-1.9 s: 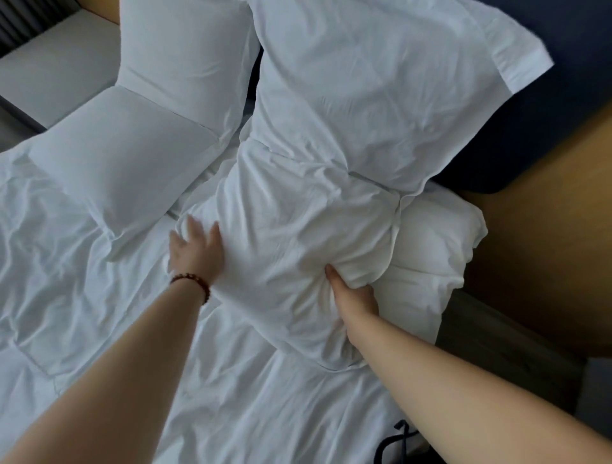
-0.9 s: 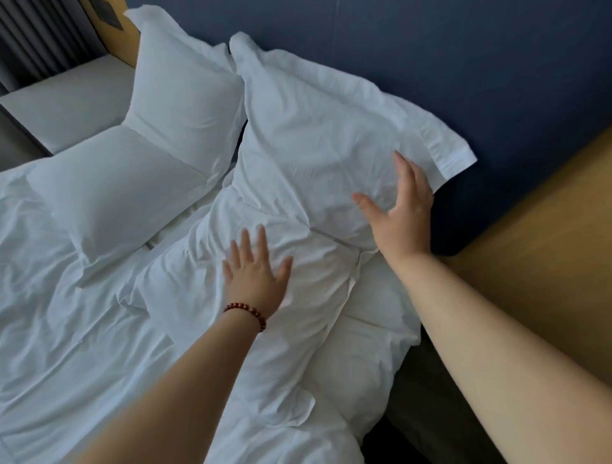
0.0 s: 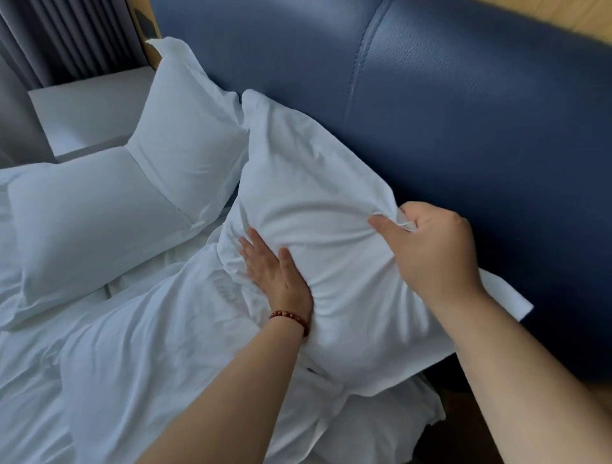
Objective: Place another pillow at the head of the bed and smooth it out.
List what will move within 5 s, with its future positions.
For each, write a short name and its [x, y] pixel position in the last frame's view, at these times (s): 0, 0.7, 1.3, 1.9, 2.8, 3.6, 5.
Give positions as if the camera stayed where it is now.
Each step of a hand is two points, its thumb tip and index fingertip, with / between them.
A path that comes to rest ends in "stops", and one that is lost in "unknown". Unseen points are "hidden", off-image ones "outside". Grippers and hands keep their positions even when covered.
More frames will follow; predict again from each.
white pillow: [287, 320] [289, 316] [291, 329] [288, 318] [278, 307] [280, 320] [241, 355]
left hand: [278, 248]/[249, 230] [317, 261]/[284, 239] [332, 317]/[301, 286] [317, 367]/[303, 321] [235, 367]/[213, 328] [224, 362]/[204, 322] [134, 446]/[112, 403]
right hand: [372, 217]/[425, 240] [373, 255]/[406, 236] [464, 347]/[499, 357] [358, 358]/[368, 360] [240, 320]/[249, 275] [242, 359]/[255, 313] [136, 436]/[137, 387]

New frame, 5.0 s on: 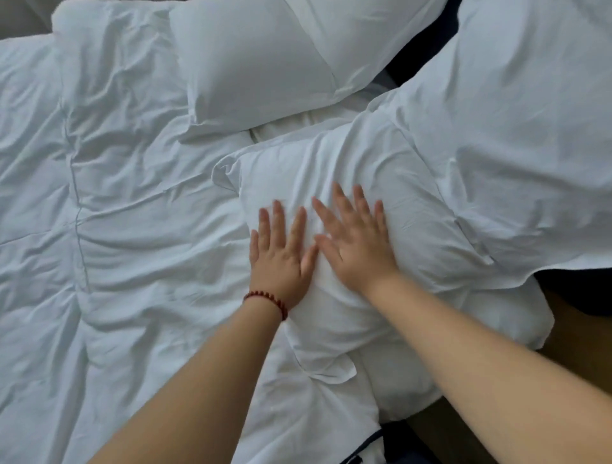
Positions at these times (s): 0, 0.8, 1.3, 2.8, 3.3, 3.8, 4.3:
white pillow: [440, 187] [434, 173] [426, 170] [441, 187] [448, 197] stops
left hand: [314, 243]/[296, 205] [250, 215]/[270, 212] [237, 218]/[244, 219] [250, 280]/[268, 293] [297, 334]/[304, 354] [319, 384]/[315, 376] [328, 393]/[321, 386]
right hand: [317, 235]/[318, 198] [279, 192]/[279, 159] [245, 200]/[237, 167] [305, 264]/[310, 228] [353, 351]/[393, 325] [387, 341]/[396, 333] [429, 322]/[423, 320]

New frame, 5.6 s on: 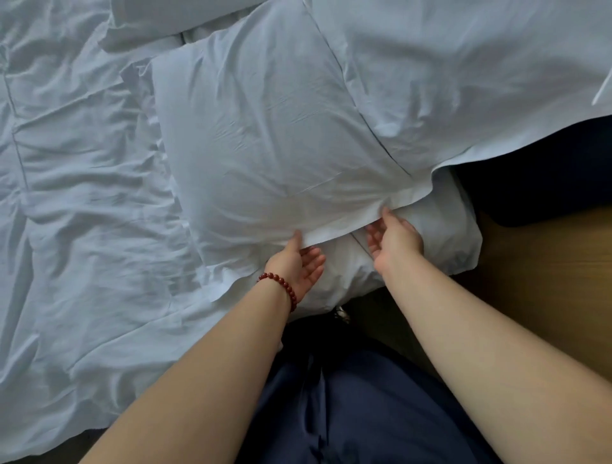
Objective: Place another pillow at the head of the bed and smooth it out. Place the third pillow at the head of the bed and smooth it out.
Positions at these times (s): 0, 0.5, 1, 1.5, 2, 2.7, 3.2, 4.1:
white pillow: [354, 100] [352, 96] [352, 96] [352, 82] [358, 96] [363, 102] stops
left hand: [301, 230]/[314, 247] [194, 113]/[199, 101] [215, 5]/outside [244, 16]/[242, 28] outside/[232, 2] [243, 184]/[240, 158] [247, 315]/[260, 293] outside
right hand: [381, 208]/[381, 210] [258, 99]/[261, 118] outside outside outside [278, 159]/[289, 129] [331, 339]/[341, 321] outside

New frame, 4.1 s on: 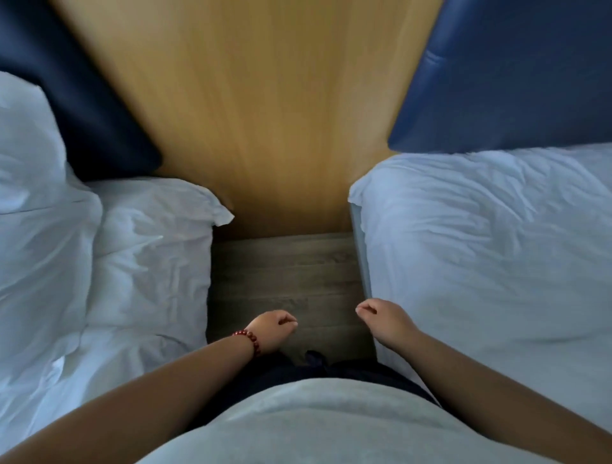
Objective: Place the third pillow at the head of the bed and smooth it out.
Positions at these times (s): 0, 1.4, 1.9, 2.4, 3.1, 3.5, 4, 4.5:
left hand: [296, 324]/[298, 328] outside outside outside outside unknown
right hand: [358, 307]/[357, 313] outside outside outside unknown

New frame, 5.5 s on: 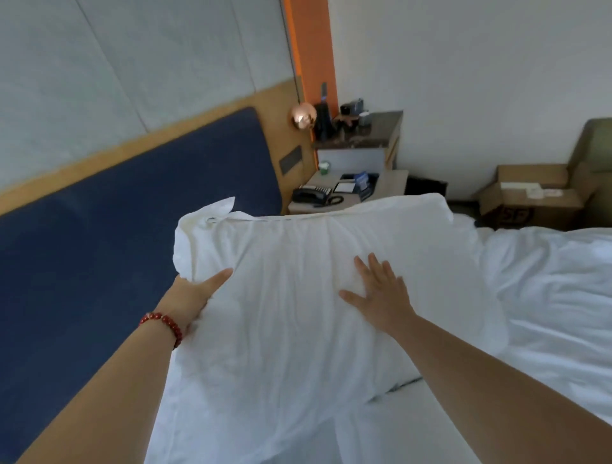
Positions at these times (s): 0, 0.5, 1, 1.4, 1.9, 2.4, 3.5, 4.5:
white pillow: [325, 306] [315, 339] [323, 344] [328, 339] [352, 337] [357, 329] [275, 390] outside
left hand: [237, 268]/[203, 280] [232, 310]/[223, 316] [238, 319]/[222, 326] [246, 317]/[221, 326] [340, 306]/[287, 302] [370, 319]/[315, 289] [261, 379]/[235, 346] [144, 437]/[143, 408]
right hand: [341, 290]/[359, 256] [322, 343]/[324, 323] [331, 336]/[331, 328] [383, 293]/[415, 275] [395, 285]/[419, 285] [397, 283]/[427, 276] [335, 345]/[368, 347] [278, 407]/[315, 417]

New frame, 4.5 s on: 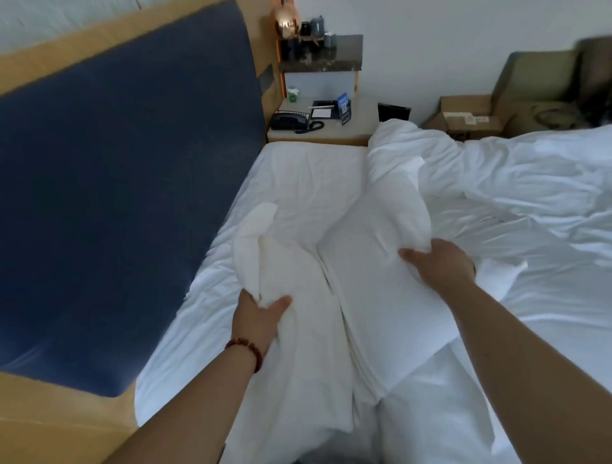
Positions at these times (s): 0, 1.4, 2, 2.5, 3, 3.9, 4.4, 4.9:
white pillow: [339, 311] [275, 212] [279, 223] [286, 205] [298, 171] [303, 163] [298, 160] [306, 150]
left hand: [290, 293]/[262, 283] [229, 220]/[188, 211] [271, 187]/[247, 192] [282, 173]/[267, 174] [307, 133]/[295, 129] [301, 183]/[304, 163] [291, 189]/[293, 169] [320, 138]/[318, 127]
right hand: [403, 246]/[425, 252] [342, 167]/[350, 179] [345, 175]/[350, 181] [356, 171]/[360, 180] [375, 162]/[379, 171] [323, 167]/[341, 155] [316, 193]/[322, 166] [327, 145]/[338, 134]

